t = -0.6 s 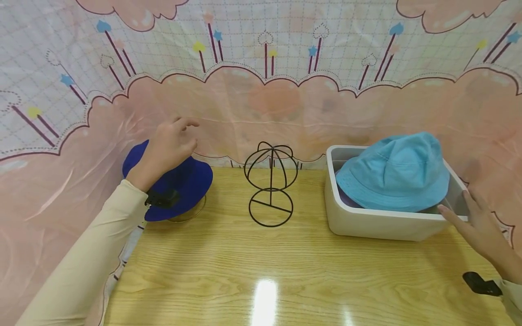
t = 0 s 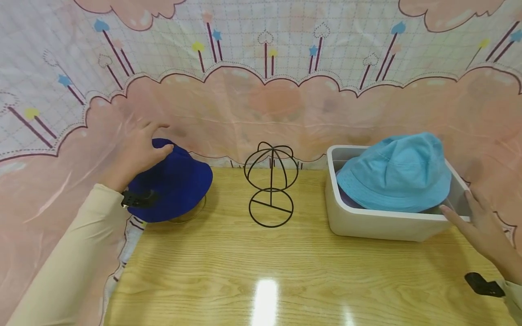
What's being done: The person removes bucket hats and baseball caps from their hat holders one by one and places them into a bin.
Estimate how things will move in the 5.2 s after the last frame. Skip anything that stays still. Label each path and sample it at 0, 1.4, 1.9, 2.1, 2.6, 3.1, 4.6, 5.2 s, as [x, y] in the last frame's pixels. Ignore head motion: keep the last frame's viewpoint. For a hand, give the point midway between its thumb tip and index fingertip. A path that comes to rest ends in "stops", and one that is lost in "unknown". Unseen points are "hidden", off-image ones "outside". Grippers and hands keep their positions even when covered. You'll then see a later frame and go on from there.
dark blue bucket hat: [169, 179] [170, 179] [171, 180] [170, 179] [166, 174] [163, 170] [155, 153] [156, 152]
left hand: [165, 135] [149, 147] [145, 143] [144, 140] [131, 133] [123, 129] [109, 102] [111, 94]

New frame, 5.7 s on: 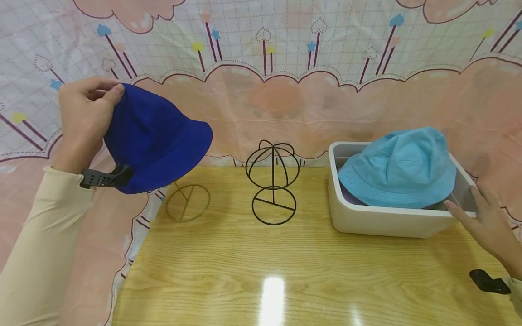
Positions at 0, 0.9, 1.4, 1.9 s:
dark blue bucket hat: [153, 139] [175, 134] [196, 127] [226, 120]
left hand: [121, 86] [139, 71] [161, 60] [194, 46]

